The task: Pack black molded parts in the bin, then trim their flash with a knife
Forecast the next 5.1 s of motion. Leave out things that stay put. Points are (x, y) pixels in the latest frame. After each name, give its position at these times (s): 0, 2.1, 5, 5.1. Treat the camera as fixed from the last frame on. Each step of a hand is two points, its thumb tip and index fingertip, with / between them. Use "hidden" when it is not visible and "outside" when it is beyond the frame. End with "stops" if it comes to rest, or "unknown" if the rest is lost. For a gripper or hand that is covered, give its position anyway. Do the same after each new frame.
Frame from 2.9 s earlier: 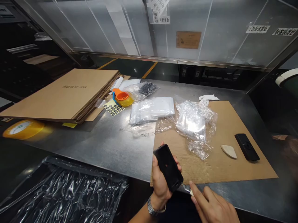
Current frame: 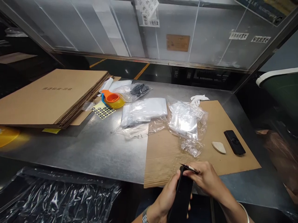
black molded plastic shell: (182, 195) (108, 198) (158, 219) (157, 219)
utility knife: (192, 169) hidden (220, 166) (220, 166)
left hand: (177, 170)/(192, 195) (78, 192)/(101, 185) outside/(164, 207) outside/(163, 206)

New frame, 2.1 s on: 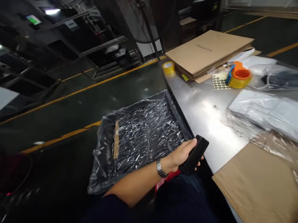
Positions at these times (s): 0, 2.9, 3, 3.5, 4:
black molded plastic shell: (194, 155) (197, 209) (197, 208) (218, 219) (265, 196)
left hand: (197, 138)/(204, 147) (197, 219)/(215, 220) (197, 218)/(215, 218) outside (284, 204)/(288, 199)

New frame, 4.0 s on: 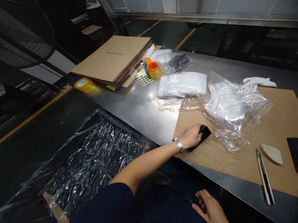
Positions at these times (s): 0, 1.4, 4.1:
left hand: (202, 134)/(204, 129) (187, 205)/(192, 196) unknown

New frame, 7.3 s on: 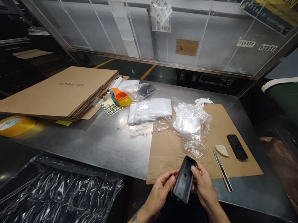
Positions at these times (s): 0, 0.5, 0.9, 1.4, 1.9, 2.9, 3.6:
black molded plastic shell: (185, 179) (179, 158) (180, 160) (183, 162) (183, 162) (183, 162) (184, 167)
small clear plastic bag: hidden hidden hidden (195, 128) (198, 130) (189, 139) (165, 149)
left hand: (176, 178)/(180, 172) (177, 162)/(175, 155) unknown
right hand: (190, 166)/(188, 160) (198, 137)/(195, 138) (190, 134)/(192, 136) (199, 127)/(197, 133) (202, 130)/(201, 134) (192, 147)/(190, 146) (191, 171)/(189, 171)

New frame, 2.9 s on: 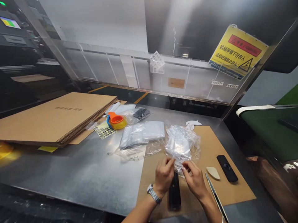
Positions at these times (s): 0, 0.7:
small clear plastic bag: (179, 161) (157, 175)
left hand: (171, 165)/(176, 161) (157, 185)/(158, 187)
right hand: (182, 169)/(181, 168) (182, 198)/(181, 199)

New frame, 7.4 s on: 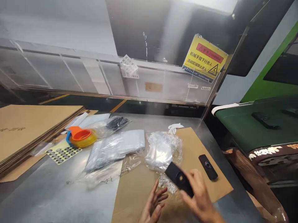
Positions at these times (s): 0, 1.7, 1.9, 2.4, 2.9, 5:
black molded plastic shell: (180, 179) outside outside outside outside (130, 214)
beige wedge sponge: hidden (165, 222) (148, 220) outside outside (171, 188)
left hand: (157, 202)/(162, 188) (136, 201)/(149, 198) (143, 205)/(157, 198) (146, 211)/(155, 202) (143, 200)/(151, 214) (116, 200)/(129, 186)
right hand: (184, 186)/(185, 169) outside/(164, 217) outside/(152, 210) outside/(145, 213) outside unknown

